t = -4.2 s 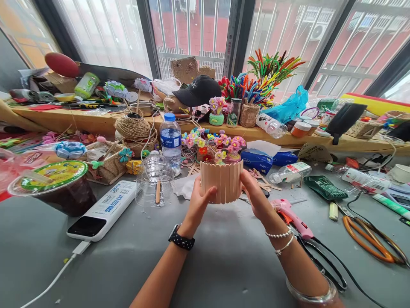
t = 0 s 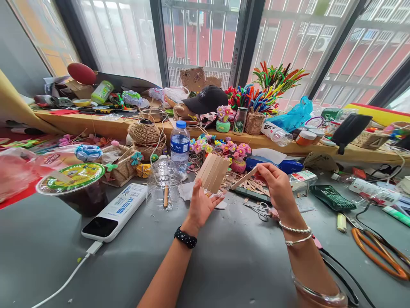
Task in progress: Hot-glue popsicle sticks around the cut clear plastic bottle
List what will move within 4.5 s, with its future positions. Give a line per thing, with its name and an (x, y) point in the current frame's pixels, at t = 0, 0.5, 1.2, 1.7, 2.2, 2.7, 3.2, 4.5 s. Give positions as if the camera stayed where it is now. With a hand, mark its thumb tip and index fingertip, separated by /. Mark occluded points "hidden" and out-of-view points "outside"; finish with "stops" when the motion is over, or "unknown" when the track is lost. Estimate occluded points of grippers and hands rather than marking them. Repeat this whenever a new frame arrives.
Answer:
cut clear plastic bottle with popsicle stick siding: (214, 175) (224, 180) (223, 180) (225, 181) stops
wooden popsicle stick: (243, 179) (234, 186) (234, 184) (236, 182) (233, 181) stops
left hand: (201, 179)/(211, 176) (208, 180)/(221, 180) (227, 194)/(217, 178) (231, 197)/(215, 179) (230, 194)/(214, 177) (230, 192)/(219, 180) (225, 189)/(220, 178) (228, 191)/(222, 182)
right hand: (260, 166)/(256, 167) (245, 171)/(241, 173) (245, 172)/(241, 173) (245, 171)/(242, 175) (241, 175)/(238, 174) (237, 178)/(236, 177) stops

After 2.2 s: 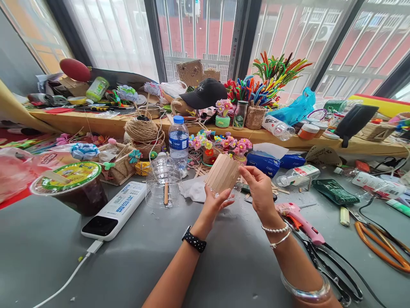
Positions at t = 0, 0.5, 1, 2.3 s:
left hand: (231, 190)/(215, 174) (231, 189)/(220, 177) (225, 186)/(220, 175) (229, 187)/(223, 179)

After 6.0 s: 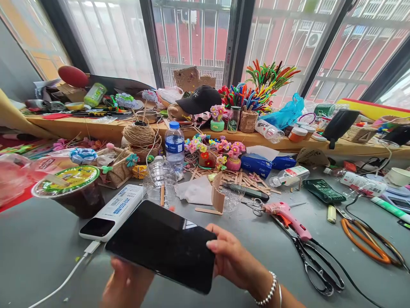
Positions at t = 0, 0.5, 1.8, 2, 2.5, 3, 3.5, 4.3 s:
black smartphone: (163, 246) (188, 236) stops
left hand: (119, 243)/(158, 210) (182, 204)/(203, 213) (185, 206)/(204, 212) (185, 206)/(204, 212) (187, 206)/(205, 215) (185, 205)/(204, 214) stops
right hand: (209, 246)/(206, 242) (197, 280)/(185, 240) (204, 230)/(189, 239) (205, 227)/(191, 242) (215, 254)/(198, 240) (216, 252)/(201, 238) (210, 246)/(204, 224) (213, 248)/(201, 237)

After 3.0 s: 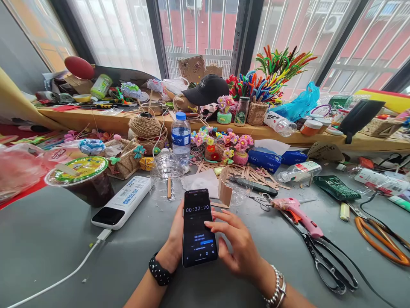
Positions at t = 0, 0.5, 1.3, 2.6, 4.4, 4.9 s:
black smartphone: (199, 228) (200, 229) (198, 227) (200, 226) (362, 238) hidden
right hand: (223, 244)/(209, 231) (218, 238)/(211, 216) (221, 240)/(209, 230) (214, 222)/(213, 236) (375, 232)/(358, 238) unknown

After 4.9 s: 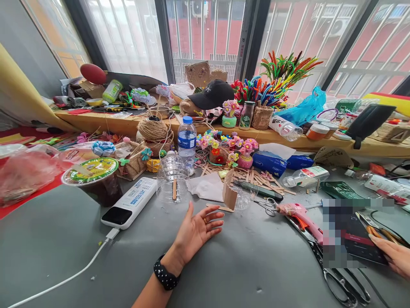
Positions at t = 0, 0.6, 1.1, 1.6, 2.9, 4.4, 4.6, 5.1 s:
cut clear plastic bottle with popsicle stick siding: (236, 192) (236, 192) (233, 191) (231, 183) (211, 165) (224, 171) (224, 171) (229, 171)
wooden popsicle stick: (222, 208) (222, 208) (222, 208) (222, 208) (213, 207) (239, 169) stops
left hand: (196, 202)/(218, 207) (224, 214)/(224, 208) (234, 214)/(232, 177) (233, 200)/(230, 178) (215, 181)/(200, 164) (230, 186)/(213, 169) (228, 185)/(213, 169) (228, 187)/(216, 168)

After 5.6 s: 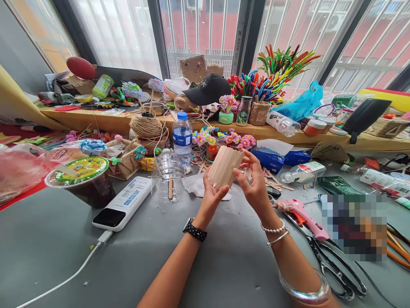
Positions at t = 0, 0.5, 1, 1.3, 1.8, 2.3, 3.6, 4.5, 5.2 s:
wooden popsicle stick: (235, 169) (234, 169) (234, 172) (236, 172) (239, 176) (240, 178) (243, 177) (240, 178) (238, 178)
right hand: (238, 171)/(244, 151) (237, 172)/(242, 152) (236, 173)/(241, 156) (237, 172)/(241, 157) (238, 171)/(239, 162) (242, 169)/(237, 174) (247, 167)/(243, 174) (241, 169)/(239, 173) (241, 169)/(239, 160)

